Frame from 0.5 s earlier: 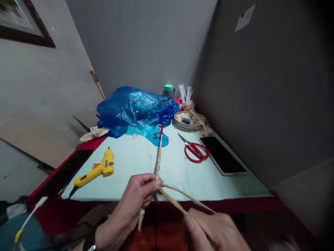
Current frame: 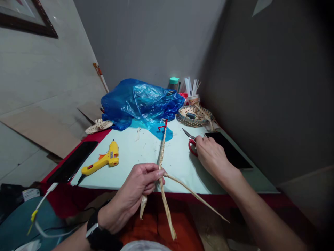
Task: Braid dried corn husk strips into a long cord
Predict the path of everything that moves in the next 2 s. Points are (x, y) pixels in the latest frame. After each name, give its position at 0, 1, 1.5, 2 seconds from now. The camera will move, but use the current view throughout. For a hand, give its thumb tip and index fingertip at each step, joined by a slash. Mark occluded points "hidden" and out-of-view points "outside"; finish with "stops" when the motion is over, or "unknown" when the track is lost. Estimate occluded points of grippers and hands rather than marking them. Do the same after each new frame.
red-handled scissors: (192, 142) hidden hidden (195, 216)

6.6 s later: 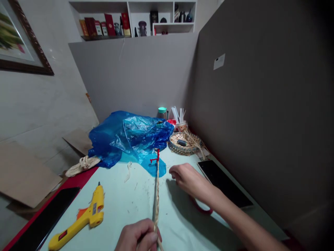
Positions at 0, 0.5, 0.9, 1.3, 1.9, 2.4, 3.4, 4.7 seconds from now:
braided corn husk cord: hidden hidden hidden (183, 202) (171, 197) (154, 192) (152, 194) (155, 198)
red string: (156, 158) (157, 159) (156, 161) (157, 156) (161, 148) (160, 155) stops
right hand: (177, 174)/(173, 180) (159, 156)/(160, 158) (158, 160)/(157, 160) (159, 161)/(158, 162) (161, 151)/(161, 154) (165, 159)/(165, 162) (172, 160)/(171, 164) (160, 153)/(158, 158)

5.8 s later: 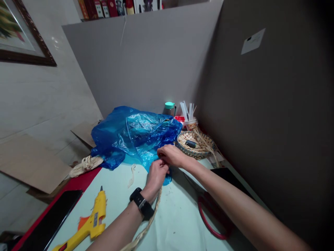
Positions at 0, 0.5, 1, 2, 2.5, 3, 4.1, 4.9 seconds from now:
braided corn husk cord: (156, 210) (154, 207) (154, 207) (156, 208) (165, 194) (165, 184) (166, 166) (162, 162)
red string: hidden (165, 157) (166, 156) (167, 151) (174, 159) (170, 161) (169, 155) (165, 152)
left hand: (169, 164)/(168, 170) (168, 159)/(167, 167) (168, 158)/(168, 166) (171, 164)/(170, 170) (168, 149)/(165, 151) (174, 143)/(168, 146) (169, 157)/(168, 157) (166, 156)/(167, 158)
right hand: (162, 159)/(160, 158) (169, 157)/(167, 155) (169, 162)/(167, 159) (175, 149)/(174, 151) (180, 164)/(176, 166) (165, 164)/(172, 169) (176, 160)/(177, 168) (169, 149)/(172, 154)

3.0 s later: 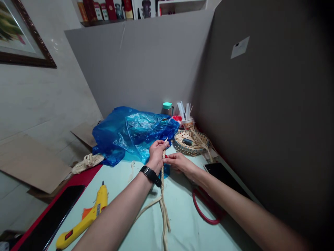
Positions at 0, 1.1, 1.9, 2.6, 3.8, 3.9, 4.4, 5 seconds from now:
braided corn husk cord: (162, 178) (163, 162) (160, 158) (163, 164) (161, 151) stops
red string: (167, 157) (165, 151) (161, 149) (158, 150) (159, 157) (160, 158) stops
left hand: (170, 141)/(165, 143) (166, 153)/(165, 154) (163, 152)/(165, 154) (164, 153)/(164, 154) (162, 150)/(162, 155) stops
right hand: (162, 159)/(169, 164) (173, 156)/(173, 163) (167, 146)/(169, 151) (168, 161)/(169, 161) (166, 158)/(167, 164) (168, 159)/(168, 165) (171, 161)/(170, 163) (169, 160)/(168, 161)

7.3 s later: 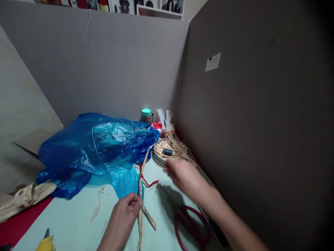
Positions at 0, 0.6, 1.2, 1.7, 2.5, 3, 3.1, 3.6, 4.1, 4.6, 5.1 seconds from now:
braided corn husk cord: (140, 181) (140, 180) (142, 181) (144, 187) (143, 176) stops
bunch of loose corn husk strips: (181, 148) (179, 132) (179, 132) (182, 141) stops
left hand: (145, 198)/(140, 207) (145, 200)/(141, 206) (144, 200)/(141, 206) (140, 203)/(143, 207) (137, 148)/(140, 150) (136, 133)/(137, 131) (137, 134)/(137, 132) (134, 133)/(137, 133) (133, 134)/(136, 135) stops
right hand: (164, 169)/(167, 172) (180, 142)/(182, 138) (179, 141)/(181, 139) (139, 136)/(140, 139) (146, 139)/(147, 134) (143, 133)/(144, 130) (142, 134)/(143, 130) (139, 136)/(139, 133) stops

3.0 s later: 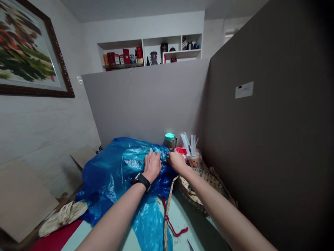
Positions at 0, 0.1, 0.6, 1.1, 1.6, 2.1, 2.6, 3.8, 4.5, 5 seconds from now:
single corn husk strip: hidden hidden hidden (162, 164) (162, 161) (164, 162) (165, 162) (168, 159) stops
left hand: (160, 160)/(160, 158) (161, 161)/(161, 159) (158, 160)/(160, 160) (157, 161)/(160, 162) (157, 161)/(160, 163) (157, 162)/(160, 164) (158, 163)/(160, 164) (160, 171)/(168, 161) (161, 174)/(167, 165) (162, 171)/(168, 163)

